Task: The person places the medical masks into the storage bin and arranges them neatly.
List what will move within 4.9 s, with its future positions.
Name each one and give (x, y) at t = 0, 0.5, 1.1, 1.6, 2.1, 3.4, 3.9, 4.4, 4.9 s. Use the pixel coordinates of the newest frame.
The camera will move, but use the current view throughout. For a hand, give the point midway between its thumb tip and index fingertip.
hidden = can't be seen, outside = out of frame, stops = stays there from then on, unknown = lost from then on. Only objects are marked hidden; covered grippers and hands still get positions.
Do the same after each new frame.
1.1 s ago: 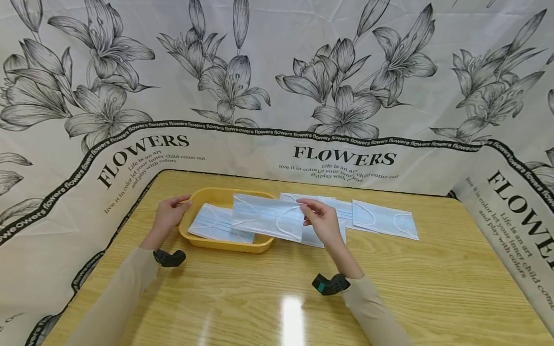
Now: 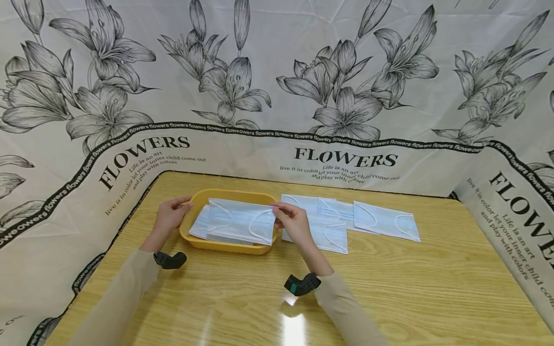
light blue medical mask: (241, 221) (232, 221) (228, 220) (226, 223) stops
right hand: (280, 206) (271, 207) (266, 205) (263, 209) (264, 210) (263, 213) stops

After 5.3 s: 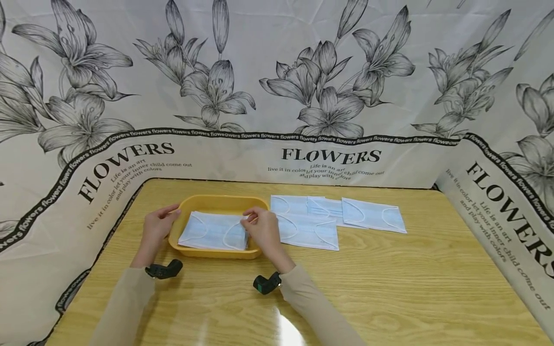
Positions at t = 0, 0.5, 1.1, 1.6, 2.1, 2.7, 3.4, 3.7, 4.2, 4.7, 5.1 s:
right hand: (250, 218) (245, 218) (279, 219) (322, 220) (363, 220) (391, 222) (402, 221) (405, 218) (405, 211) (403, 207) (402, 207)

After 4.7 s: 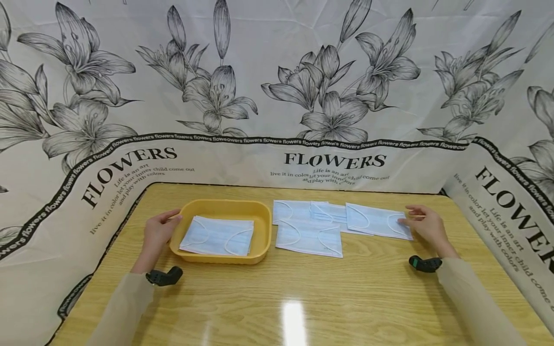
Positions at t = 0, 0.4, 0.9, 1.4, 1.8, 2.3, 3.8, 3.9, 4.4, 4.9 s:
light blue medical mask: (377, 221) (377, 221) (378, 222) (379, 223) (381, 225) (389, 227) (398, 223) (396, 221) (377, 219) (352, 218)
right hand: (409, 212) (408, 213) (407, 213) (412, 214) (417, 218) (426, 221) (442, 219) (440, 219) (421, 220) (396, 218)

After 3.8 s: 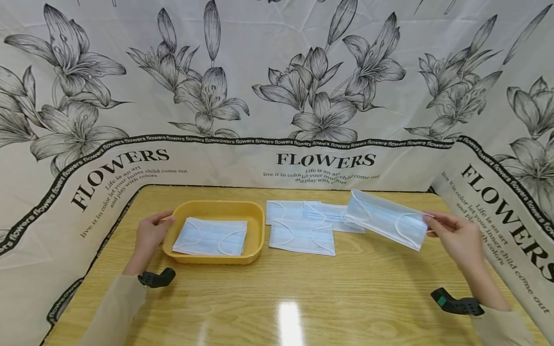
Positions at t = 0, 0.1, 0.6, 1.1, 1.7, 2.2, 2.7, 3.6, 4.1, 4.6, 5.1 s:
light blue medical mask: (386, 219) (384, 217) (366, 216) (343, 215) (321, 213) (298, 214) (276, 221) (246, 225) (236, 226) (223, 231) (214, 232)
right hand: (429, 215) (427, 216) (410, 216) (387, 216) (362, 212) (340, 210) (316, 214) (287, 215) (275, 213) (262, 217) (251, 218)

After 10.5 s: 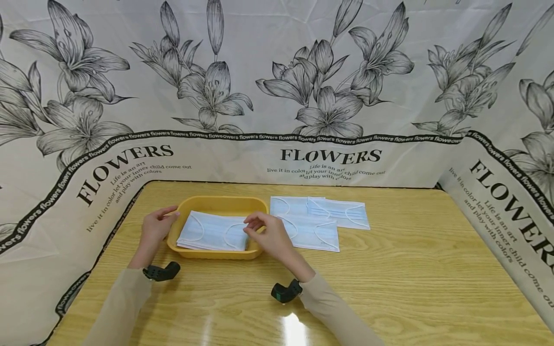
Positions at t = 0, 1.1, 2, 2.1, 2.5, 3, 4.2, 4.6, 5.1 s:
right hand: (253, 226) (291, 224) (320, 226) (324, 227) (335, 229) (351, 230) (377, 229) (377, 228) (362, 224)

